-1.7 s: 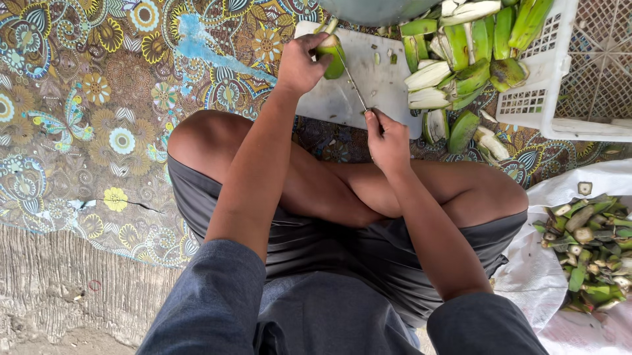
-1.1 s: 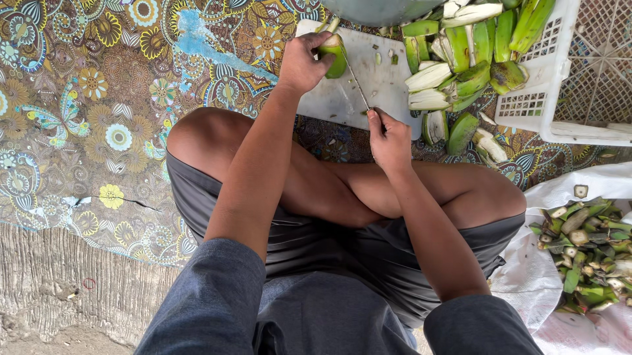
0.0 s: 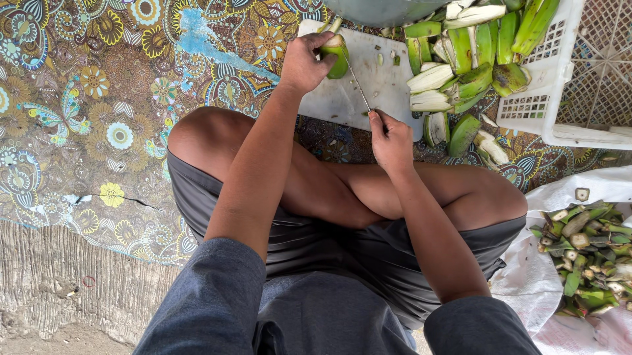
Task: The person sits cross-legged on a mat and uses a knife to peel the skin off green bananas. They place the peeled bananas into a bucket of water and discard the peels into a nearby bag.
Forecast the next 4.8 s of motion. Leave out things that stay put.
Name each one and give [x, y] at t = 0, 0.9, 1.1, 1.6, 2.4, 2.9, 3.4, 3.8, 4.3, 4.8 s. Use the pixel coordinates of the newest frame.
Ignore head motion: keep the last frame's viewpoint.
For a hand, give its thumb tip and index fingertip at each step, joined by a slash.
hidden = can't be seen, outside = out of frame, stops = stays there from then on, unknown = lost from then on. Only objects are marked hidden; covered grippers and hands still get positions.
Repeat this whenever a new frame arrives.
green banana: [336, 56] [336, 56] [336, 56] [336, 56] [335, 57] [334, 56] [334, 57] [330, 68] [384, 119] [385, 130]
knife with brown handle: [363, 96] [365, 103] [362, 109] [365, 108] [364, 99] [359, 109] [359, 107] [389, 85] [384, 72] [384, 72]
left hand: [334, 57]/[333, 35] [330, 57]/[332, 36] [329, 56]/[330, 35] [331, 55]/[330, 34] [329, 56]/[329, 35] [329, 56]/[329, 34] [328, 57]/[328, 35] [329, 77]/[323, 54] [391, 128]/[375, 120] [378, 119]/[366, 130]
right hand: [373, 115]/[366, 117] [375, 121]/[371, 139] [372, 124]/[363, 132] [374, 123]/[372, 140] [374, 117]/[367, 128] [369, 126]/[378, 145] [370, 123]/[377, 149] [391, 113]/[400, 105] [414, 107]/[410, 96] [416, 108]/[395, 111]

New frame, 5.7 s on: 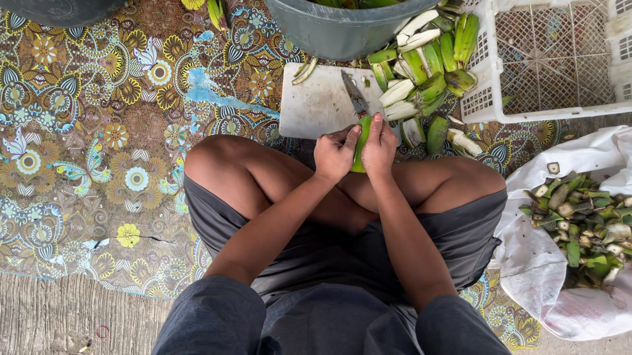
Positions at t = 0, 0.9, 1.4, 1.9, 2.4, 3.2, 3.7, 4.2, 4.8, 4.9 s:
green banana: [361, 141] [366, 94] [314, 89] stops
knife with brown handle: [357, 99] [357, 99] [355, 102] [350, 101] [335, 108] stops
left hand: [357, 127]/[357, 128] [351, 101]/[349, 91] [310, 89]/[315, 72] [314, 88]/[311, 71] stops
right hand: [380, 115]/[368, 129] [411, 105]/[388, 90] [359, 124]/[370, 128] [359, 122]/[356, 129] [346, 126]/[341, 133] [347, 124]/[340, 132] [347, 124]/[341, 135] [347, 128]/[347, 144] [345, 125]/[340, 132] [345, 125]/[340, 135]

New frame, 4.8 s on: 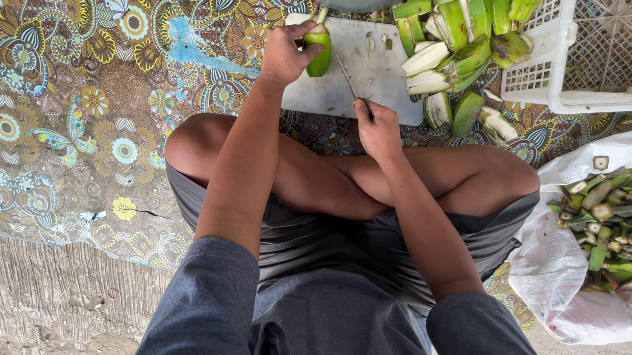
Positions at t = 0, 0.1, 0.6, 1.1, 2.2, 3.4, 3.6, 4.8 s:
green banana: [319, 51] [318, 51] [318, 51] [320, 52] [317, 53] [317, 55] [312, 57] [373, 101]
knife with brown handle: [350, 85] [349, 84] [351, 88] [349, 93] [345, 102] [332, 108] [340, 104] [365, 59]
left hand: [319, 48]/[317, 24] [320, 47]/[316, 23] [318, 47]/[322, 28] [322, 49]/[317, 28] [320, 52]/[311, 26] [318, 52]/[313, 39] [309, 54]/[309, 22] [353, 79]/[363, 99]
right hand: [358, 103]/[351, 108] [358, 102]/[351, 113] [359, 104]/[370, 123] [363, 102]/[363, 134] [355, 114]/[347, 126] [343, 119]/[342, 136] [349, 119]/[353, 138] [403, 89]/[378, 103]

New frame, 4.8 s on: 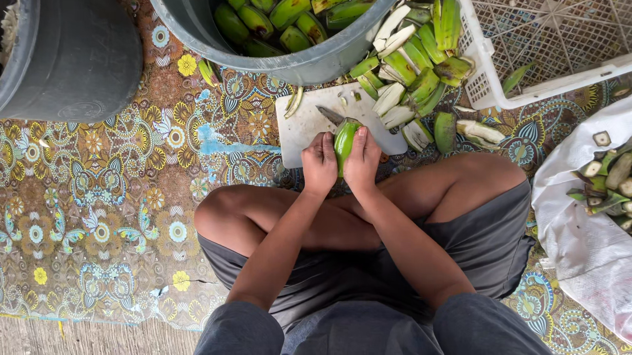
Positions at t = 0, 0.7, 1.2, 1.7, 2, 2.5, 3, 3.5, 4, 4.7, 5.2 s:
green banana: [345, 146] [342, 141] [350, 145] [351, 154] [357, 158] [363, 145] [359, 132] [349, 136] [346, 136] [347, 133] [339, 137]
left hand: [320, 134]/[335, 147] [331, 136]/[334, 131] [344, 130]/[341, 124] [350, 168]/[352, 151] [355, 172]/[356, 158] [364, 154]/[357, 108] [344, 128]/[342, 117] [332, 126]/[333, 116] [329, 124]/[330, 119] [335, 129]/[337, 122] [321, 135]/[327, 132]
right hand: [367, 130]/[353, 147] [356, 125]/[347, 140] [365, 122]/[356, 143] [339, 119]/[351, 140] [343, 128]/[363, 147] [367, 121]/[366, 138] [384, 115]/[372, 131] [370, 121]/[360, 135] [361, 119]/[354, 135] [362, 113]/[354, 133] [352, 115]/[351, 140]

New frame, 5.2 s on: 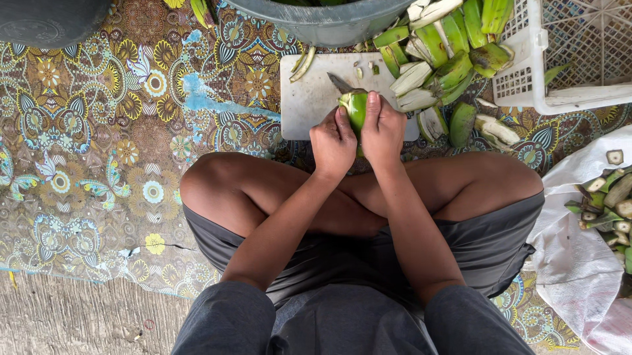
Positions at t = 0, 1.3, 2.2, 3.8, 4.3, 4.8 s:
green banana: [355, 116] [386, 103] [312, 91] stops
knife with brown handle: [344, 87] [344, 87] [354, 96] [335, 115] [337, 122] [332, 117]
left hand: [335, 110]/[341, 107] [373, 122]/[370, 112] [317, 86]/[308, 71] [315, 83]/[301, 74] stops
right hand: [376, 94]/[368, 122] [419, 90]/[404, 89] [355, 121]/[372, 110] [348, 127]/[346, 119] [353, 138]/[351, 132] [347, 131]/[348, 124]

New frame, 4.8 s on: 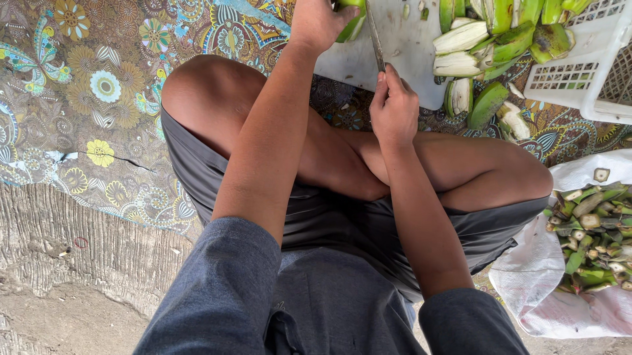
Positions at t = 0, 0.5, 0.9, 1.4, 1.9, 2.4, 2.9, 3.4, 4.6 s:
green banana: [351, 20] [351, 18] [343, 30] [441, 66] [454, 59] [424, 55] [401, 52] [392, 54] [401, 38]
knife with brown handle: [378, 53] [374, 69] [410, 31] [386, 24] stops
left hand: [357, 10]/outside [355, 9]/outside [356, 28]/[327, 28] [419, 66]/[415, 92] [427, 69]/[426, 53] [415, 55]/[406, 67] [393, 49]/[380, 68] [374, 46]/[366, 64] [381, 50]/[374, 76]
right hand: [383, 77]/[385, 68] [379, 90]/[382, 84] [405, 63]/[418, 45] [468, 64]/[436, 61] [499, 46]/[457, 45] [465, 45]/[426, 53] [433, 49]/[416, 48] [424, 41]/[406, 49] [427, 12]/[419, 12]

